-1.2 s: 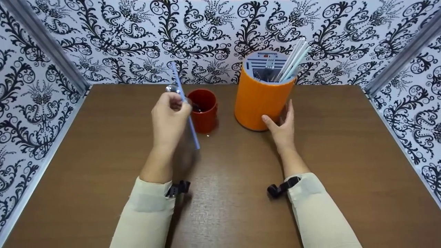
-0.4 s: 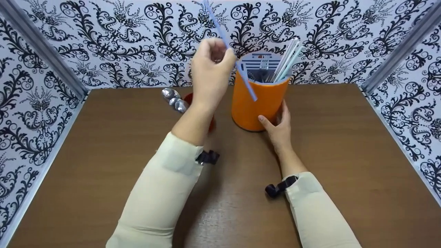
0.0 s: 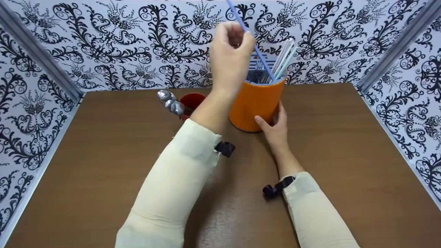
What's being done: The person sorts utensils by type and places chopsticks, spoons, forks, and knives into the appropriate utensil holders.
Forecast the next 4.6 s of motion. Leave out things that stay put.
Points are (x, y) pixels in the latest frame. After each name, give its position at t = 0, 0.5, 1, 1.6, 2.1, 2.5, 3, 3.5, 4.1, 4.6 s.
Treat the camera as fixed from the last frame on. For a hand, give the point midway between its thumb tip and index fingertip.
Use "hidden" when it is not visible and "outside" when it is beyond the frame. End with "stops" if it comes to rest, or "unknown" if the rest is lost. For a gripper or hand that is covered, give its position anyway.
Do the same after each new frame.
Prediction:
blue plastic straw: (250, 39) (266, 43) (278, 50) (280, 57) (280, 59) hidden hidden hidden hidden hidden
left hand: (250, 35) (269, 49) (276, 61) (276, 64) (276, 66) (274, 65) (268, 72) (255, 89) (240, 110) (236, 111)

